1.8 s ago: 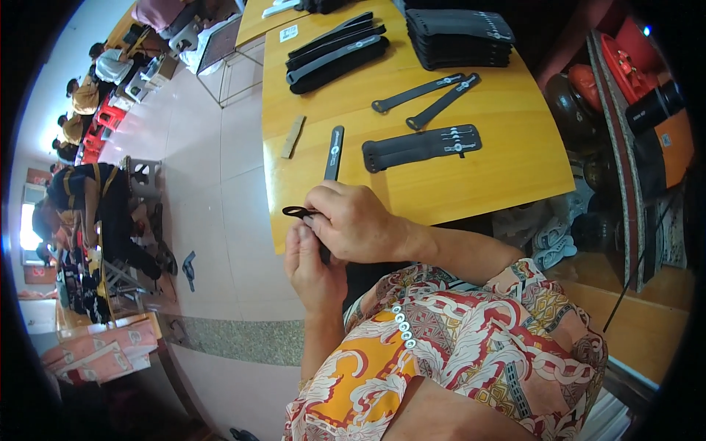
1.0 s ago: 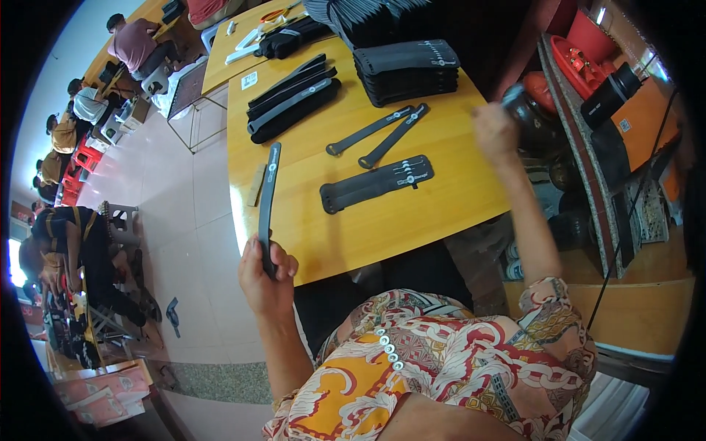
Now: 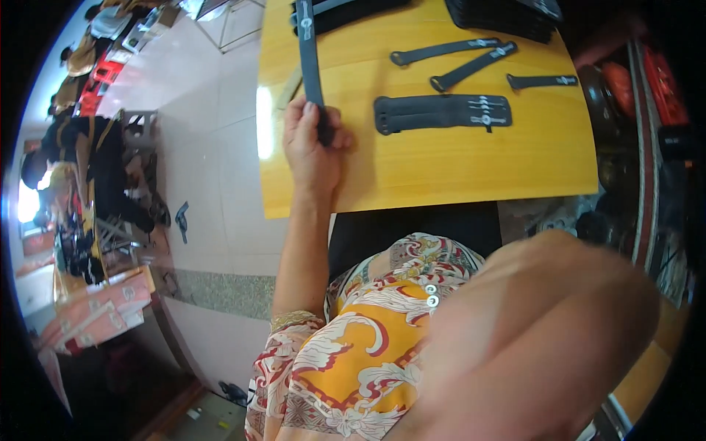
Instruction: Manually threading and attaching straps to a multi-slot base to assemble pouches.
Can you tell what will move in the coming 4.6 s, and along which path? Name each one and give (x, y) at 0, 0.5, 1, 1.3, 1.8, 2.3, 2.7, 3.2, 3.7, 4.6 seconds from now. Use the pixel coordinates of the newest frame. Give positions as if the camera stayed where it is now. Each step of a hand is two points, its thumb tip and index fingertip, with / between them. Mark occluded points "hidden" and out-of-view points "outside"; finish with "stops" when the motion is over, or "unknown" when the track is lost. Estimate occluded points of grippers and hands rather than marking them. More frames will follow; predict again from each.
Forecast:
black hook-and-loop strap with white logo: (310, 66) (311, 73) (318, 77) (318, 77) (319, 77) (319, 77) (326, 77) (334, 83) (338, 86) (354, 81)
small thin metal pick tool: hidden (433, 131) (415, 138) (416, 135) (415, 134) (410, 134) (415, 134) (376, 139) (347, 142) (365, 142)
right hand: (534, 257)/(510, 207) (445, 146)/(439, 132) (426, 142)/(423, 116) (431, 138)/(423, 114) (429, 136)/(421, 115) (425, 138)/(417, 116) (429, 136)/(423, 112) (389, 148)/(384, 136) (363, 149)/(353, 137) (377, 149)/(376, 148)

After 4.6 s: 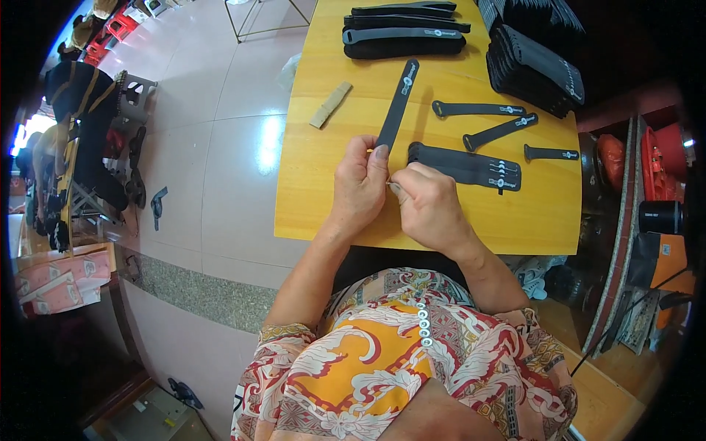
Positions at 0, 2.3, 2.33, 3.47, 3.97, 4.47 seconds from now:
black hook-and-loop strap with white logo: (392, 121) (362, 116) (361, 116) (347, 156) (361, 153) (362, 153)
small thin metal pick tool: (392, 184) hidden hidden (363, 207) hidden hidden
left hand: (383, 148)/(385, 148) (377, 141)/(382, 159) (376, 140)/(381, 159) (352, 214)/(348, 205) (337, 208)/(339, 201) (325, 201)/(333, 205)
right hand: (401, 193)/(402, 192) (391, 212)/(393, 213) (391, 211)/(392, 213) (369, 206)/(354, 196) (341, 215)/(339, 202) (346, 211)/(336, 199)

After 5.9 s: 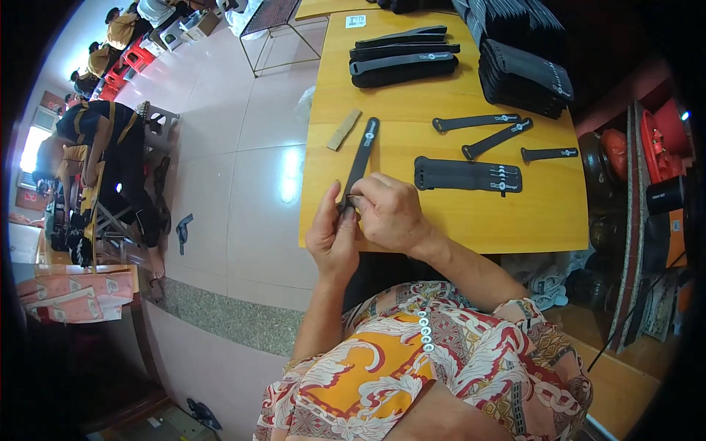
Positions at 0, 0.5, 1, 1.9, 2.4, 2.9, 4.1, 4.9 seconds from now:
black hook-and-loop strap with white logo: (360, 163) (396, 183) (500, 245) (464, 233) (453, 229) (449, 226) (450, 209) (475, 200)
black hook-and-loop strap with white logo: hidden hidden hidden (613, 208) (577, 230) (576, 183) (567, 178) (567, 178)
small thin metal pick tool: (354, 197) hidden hidden hidden hidden hidden hidden (532, 210)
left hand: (350, 211)/(334, 184) (335, 263)/(295, 221) (467, 256)/(482, 226) (415, 264)/(422, 239) (392, 224)/(396, 215) (386, 235)/(389, 220) (392, 213)/(394, 202) (419, 213)/(418, 210)
right hand: (360, 199)/(361, 197) (362, 276)/(367, 243) (503, 221)/(504, 223) (652, 206)/(649, 207) (603, 175)/(602, 175) (553, 190)/(556, 184) (548, 187)/(549, 181) (521, 209)/(520, 206)

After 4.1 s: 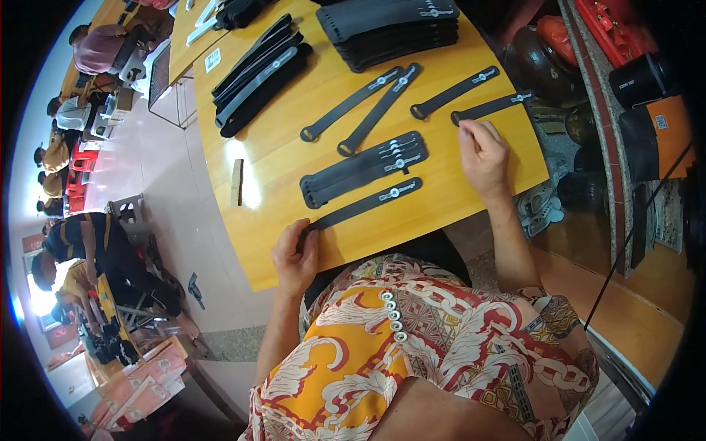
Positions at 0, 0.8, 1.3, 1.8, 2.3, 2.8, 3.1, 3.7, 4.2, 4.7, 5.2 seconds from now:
black hook-and-loop strap with white logo: (362, 205) (372, 196) (366, 191) (367, 187) (366, 188) (365, 187) (365, 187) (369, 192) (365, 186) stops
black hook-and-loop strap with white logo: (492, 107) (492, 107) (492, 107) (492, 107) (492, 107) (492, 107) (492, 107) (492, 107) (492, 107) (500, 158) (376, 220)
small thin metal pick tool: hidden (451, 169) (446, 160) (445, 156) (442, 157) (439, 158) (436, 148) (450, 156) hidden hidden hidden
left hand: (310, 234)/(306, 224) (327, 229)/(325, 226) (312, 214)/(312, 211) (315, 211)/(312, 210) (312, 210)/(309, 211) (312, 209)/(309, 209) (312, 207)/(303, 211) (315, 216)/(302, 219) (305, 211)/(295, 213) (308, 232)/(306, 226) (341, 241)/(338, 239)
right hand: (464, 134)/(463, 126) (437, 173)/(436, 169) (431, 164)/(430, 158) (429, 157)/(430, 154) (428, 158)/(428, 156) (426, 159)/(430, 158) (426, 162)/(434, 155) (430, 164)/(438, 153) (467, 128)/(467, 118) (470, 143)/(472, 139) (401, 222)/(398, 211)

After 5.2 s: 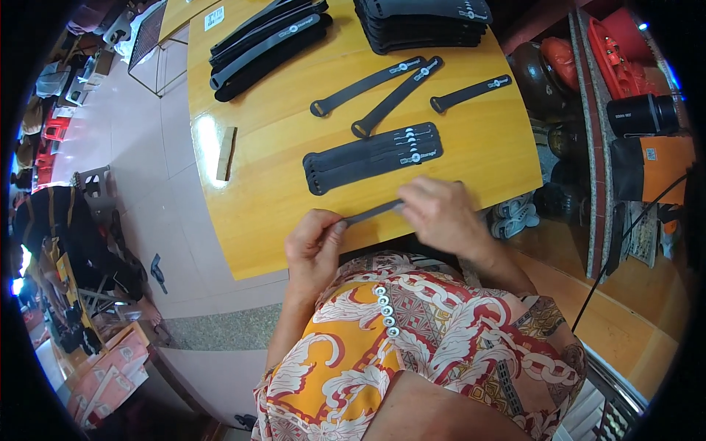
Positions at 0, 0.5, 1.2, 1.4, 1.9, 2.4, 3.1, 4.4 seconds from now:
black hook-and-loop strap with white logo: (472, 93) (472, 93) (472, 93) (472, 93) (472, 93) (472, 93) (472, 93) (374, 206)
black hook-and-loop strap with white logo: (386, 207) (382, 184) (379, 179) stops
small thin metal pick tool: hidden (462, 164) (457, 154) (458, 155) (455, 156) (457, 156) (452, 150) hidden
left hand: (343, 227)/(341, 225) (323, 207)/(324, 205) (315, 195)/(312, 197) (314, 194)/(311, 195) (310, 195)/(307, 197) (314, 194)/(310, 196) (310, 193)/(301, 199) (320, 223)/(323, 220)
right hand: (407, 212)/(407, 200) (446, 168)/(446, 161) (441, 155)/(441, 152) (441, 155)/(441, 152) (439, 156)/(439, 152) (439, 155)/(441, 151) (436, 153)/(446, 145) (434, 198)/(435, 188)

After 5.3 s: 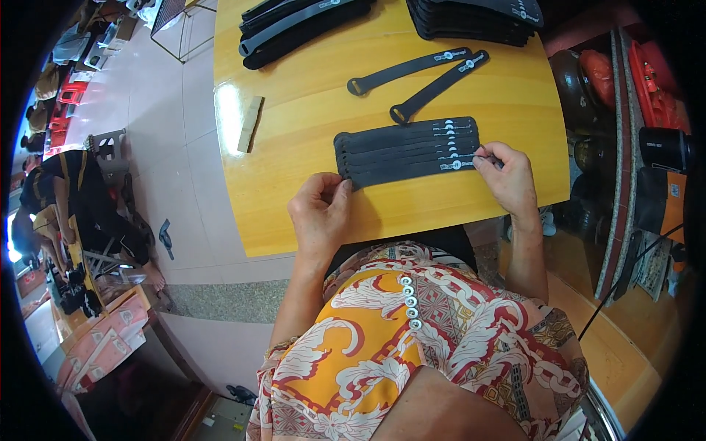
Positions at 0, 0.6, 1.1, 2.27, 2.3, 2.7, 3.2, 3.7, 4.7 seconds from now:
black hook-and-loop strap with white logo: (411, 172) (417, 170) (412, 171) (410, 209) stops
black hook-and-loop strap with white logo: (439, 85) (439, 85) (439, 85) (439, 85) (442, 83) (470, 102) (461, 104) (474, 111) (577, 66)
left hand: (344, 183)/(340, 183) (342, 182)/(337, 183) (341, 179)/(335, 181) (334, 180)/(326, 181) (334, 180)/(326, 181) (329, 181)/(323, 181) (345, 188)/(339, 183) (354, 200)/(351, 191) (427, 185)/(416, 140)
right hand: (477, 160)/(478, 155) (475, 159)/(477, 156) (472, 158)/(480, 155) (447, 114)/(440, 103) (441, 108)/(433, 97) (450, 107)/(448, 97) (459, 105)/(453, 91) (432, 116)/(436, 111) (579, 64)/(577, 66)

